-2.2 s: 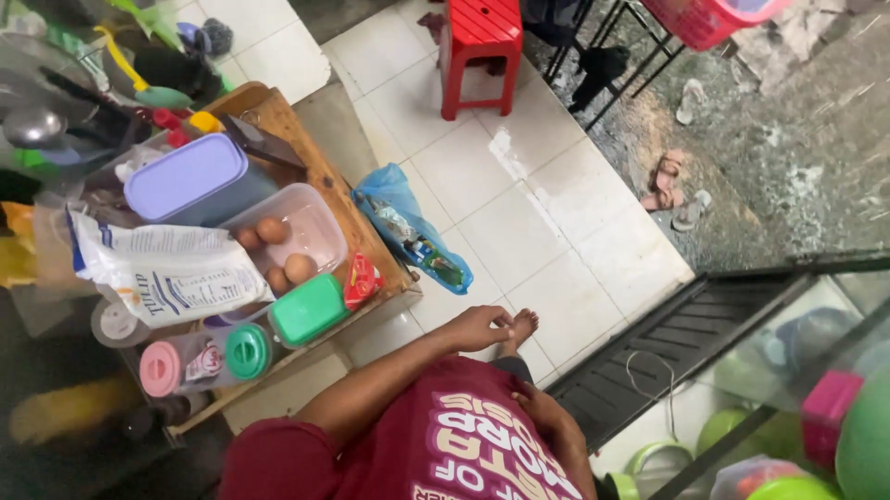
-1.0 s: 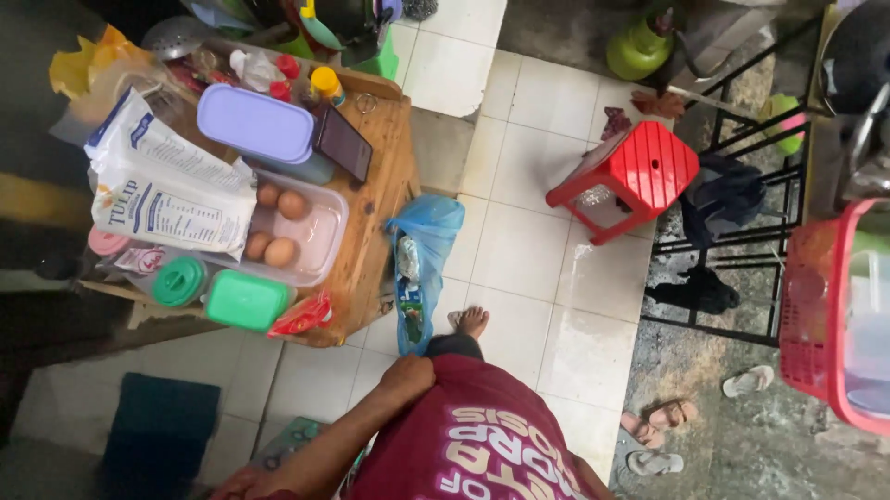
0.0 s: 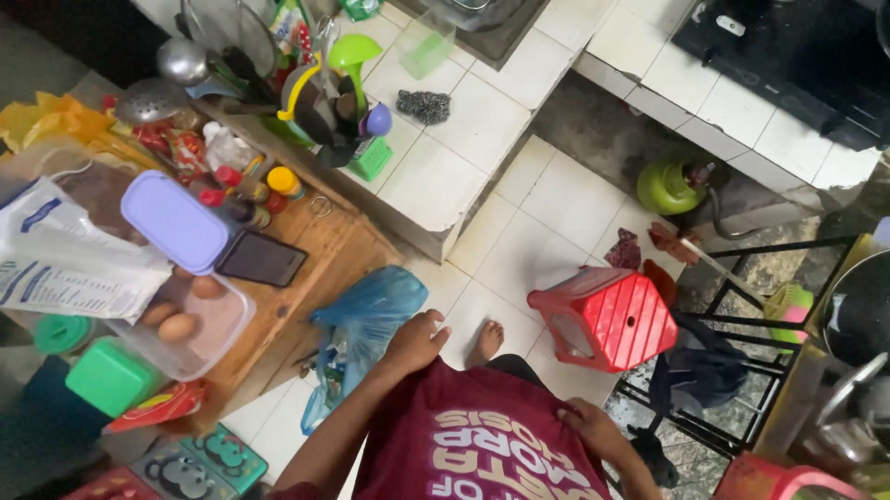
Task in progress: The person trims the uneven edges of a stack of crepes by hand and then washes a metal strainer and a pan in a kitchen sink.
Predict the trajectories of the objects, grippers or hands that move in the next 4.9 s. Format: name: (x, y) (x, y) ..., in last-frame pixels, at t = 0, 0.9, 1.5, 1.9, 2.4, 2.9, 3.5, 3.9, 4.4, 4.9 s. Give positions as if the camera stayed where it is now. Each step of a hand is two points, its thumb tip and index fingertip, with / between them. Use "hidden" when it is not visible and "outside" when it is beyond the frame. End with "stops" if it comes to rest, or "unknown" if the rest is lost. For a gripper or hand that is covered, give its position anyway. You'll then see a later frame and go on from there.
clear plastic tub with green sponge: (426, 47) (426, 47) (421, 52) (404, 57) (395, 62) stops
left hand: (448, 329)/(443, 321) (477, 72)/(475, 73) (453, 33)/(447, 32) (438, 34)/(420, 46) outside outside outside outside outside outside
right hand: (560, 411)/(557, 413) (551, 64)/(546, 67) outside outside outside outside outside outside outside outside

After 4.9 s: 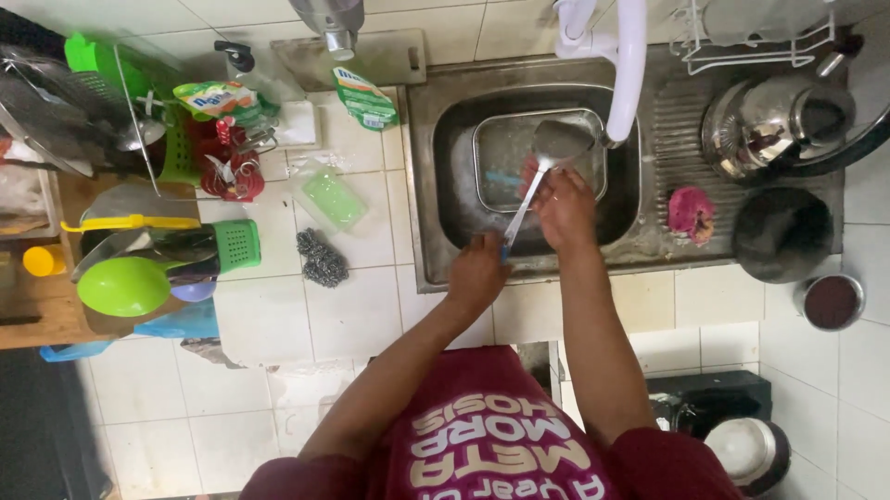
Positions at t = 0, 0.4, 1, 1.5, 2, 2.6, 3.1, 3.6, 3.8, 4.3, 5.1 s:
metal spatula with blue handle: (533, 192) (548, 177) (553, 151) (533, 174) (631, 179) (524, 164) (579, 183) (582, 154) (568, 153) (502, 160) (521, 215)
left hand: (506, 270)/(493, 243) (542, 175)/(545, 171) (538, 146)/(542, 152) (508, 161)/(505, 138) (559, 176)/(553, 179) (517, 155)/(517, 132) (555, 190)/(568, 150) (549, 172)/(556, 134) (538, 177)/(540, 129) (484, 184)/(493, 137) (484, 216)/(499, 195)
right hand: (552, 169)/(550, 172) (562, 185)/(557, 180) (538, 203)/(534, 195) (567, 188)/(569, 176) (691, 157)/(675, 174) (528, 194)/(528, 175) (536, 195)/(534, 188) (594, 171)/(588, 153) (588, 164)/(583, 130) (631, 71)/(623, 72) (516, 200)/(517, 160)

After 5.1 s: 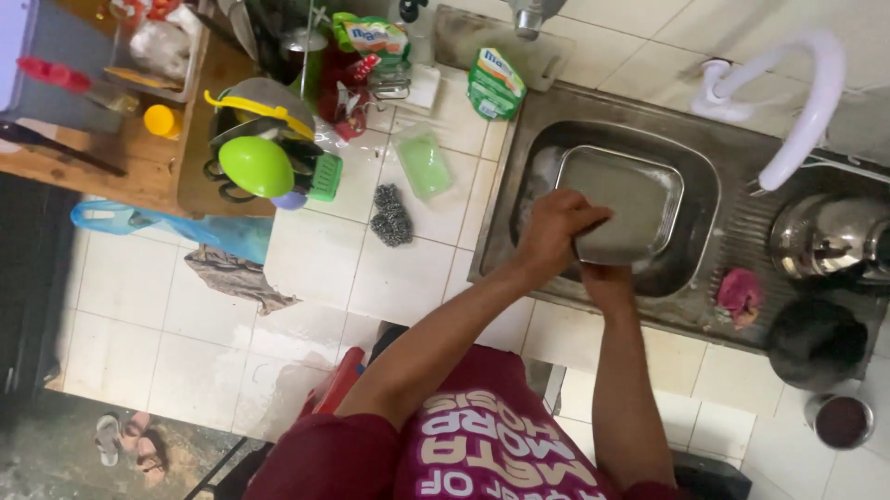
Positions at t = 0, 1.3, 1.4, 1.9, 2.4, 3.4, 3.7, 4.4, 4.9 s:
metal spatula with blue handle: (606, 239) (232, 262) (227, 238) (205, 206) (196, 239) (87, 123) (234, 23) (238, 24) outside
left hand: (593, 224)/(615, 210) (334, 251)/(336, 239) (327, 253)/(331, 244) (266, 252)/(269, 237) (219, 239)/(183, 213) (185, 231)/(157, 200) (201, 234)/(197, 209) (219, 236)/(212, 208) (209, 234)/(208, 208)
right hand: (610, 223)/(625, 187) (218, 223)/(200, 207) (222, 213)/(201, 190) (220, 220)/(185, 172) (199, 215)/(184, 188) (74, 96)/(109, 98) outside (246, 31)/outside (239, 33)/outside

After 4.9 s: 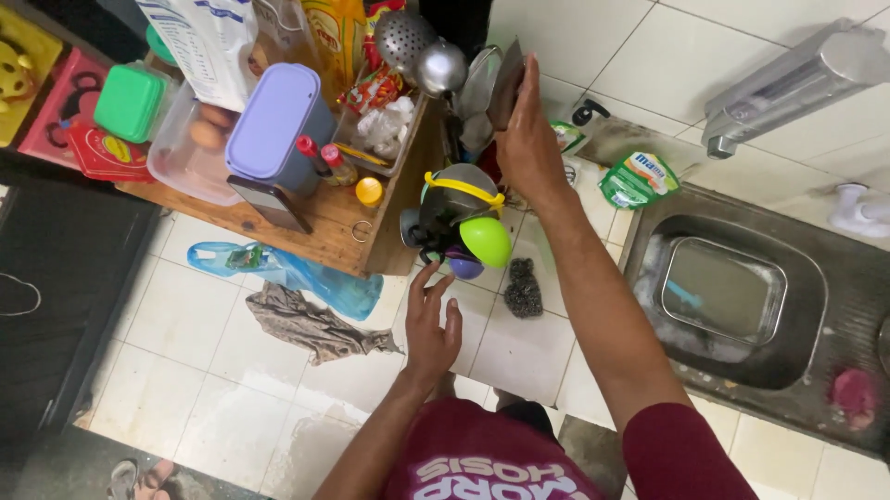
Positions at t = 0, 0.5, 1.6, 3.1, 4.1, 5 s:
metal spatula with blue handle: (506, 94) (541, 133) (554, 152) (588, 81) (553, 103) (577, 177)
left hand: (450, 301)/(453, 276) (447, 301)/(450, 278) (453, 310)/(458, 288) (472, 297)/(474, 278) (466, 290)/(469, 270) (426, 288)/(431, 277)
right hand: (504, 133)/(530, 61) (513, 126)/(529, 103) (519, 173)/(534, 135) (625, 59)/(592, 71) (517, 99)/(509, 108) (592, 148)/(585, 159)

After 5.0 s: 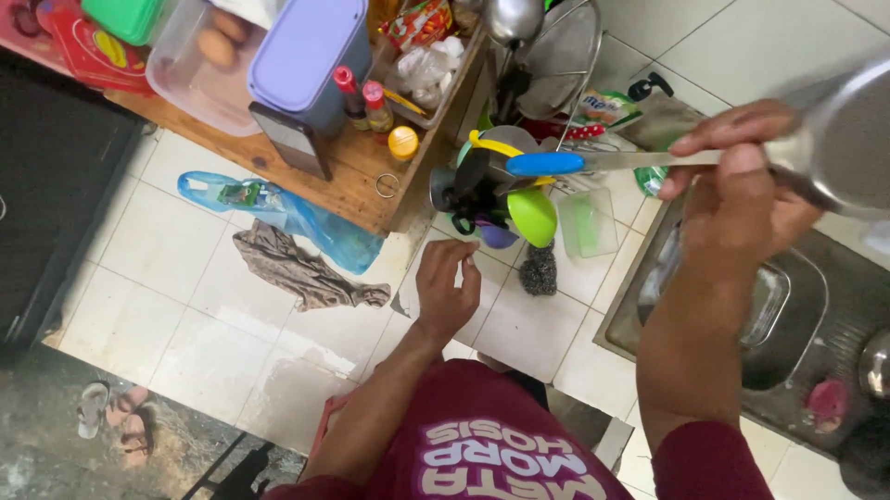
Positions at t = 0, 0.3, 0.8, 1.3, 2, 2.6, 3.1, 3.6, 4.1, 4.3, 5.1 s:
metal spatula with blue handle: (688, 158) (562, 127) (495, 124) stops
small pan with black handle: hidden hidden hidden outside outside outside outside outside (744, 320) (728, 296) (726, 290)
left hand: (467, 255)/(475, 244) (449, 224)/(455, 206) (474, 199)/(477, 162) (484, 246)/(486, 223) (695, 376)/(708, 356) (585, 440)/(546, 446) (697, 453)/(645, 439) (711, 412)/(696, 397) (708, 413)/(698, 407) (682, 405)/(675, 400) (665, 401)/(656, 395)
right hand: (729, 128)/(718, 141) (530, 141)/(522, 138) (510, 157)/(504, 162) (635, 280)/(624, 277) (794, 392)/(767, 370) outside outside outside (741, 408)/(739, 408) (728, 377)/(725, 379) (703, 439)/(699, 414)

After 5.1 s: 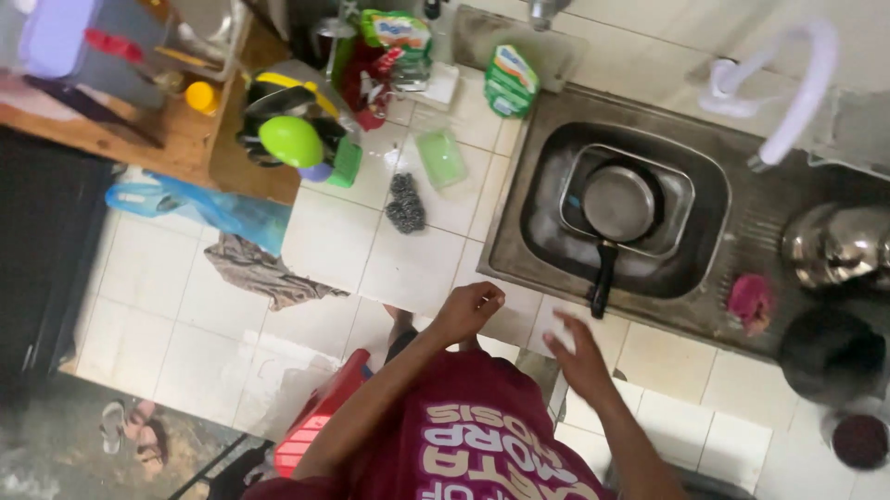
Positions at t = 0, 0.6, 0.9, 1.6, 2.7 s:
left hand: (500, 298)/(500, 297) (348, 390)/(346, 398) (280, 397)/(288, 401) (186, 404)/(210, 418) outside/(15, 286)
right hand: (546, 331)/(556, 313) (491, 412)/(507, 436) (399, 399)/(412, 414) (255, 349)/(266, 379) outside

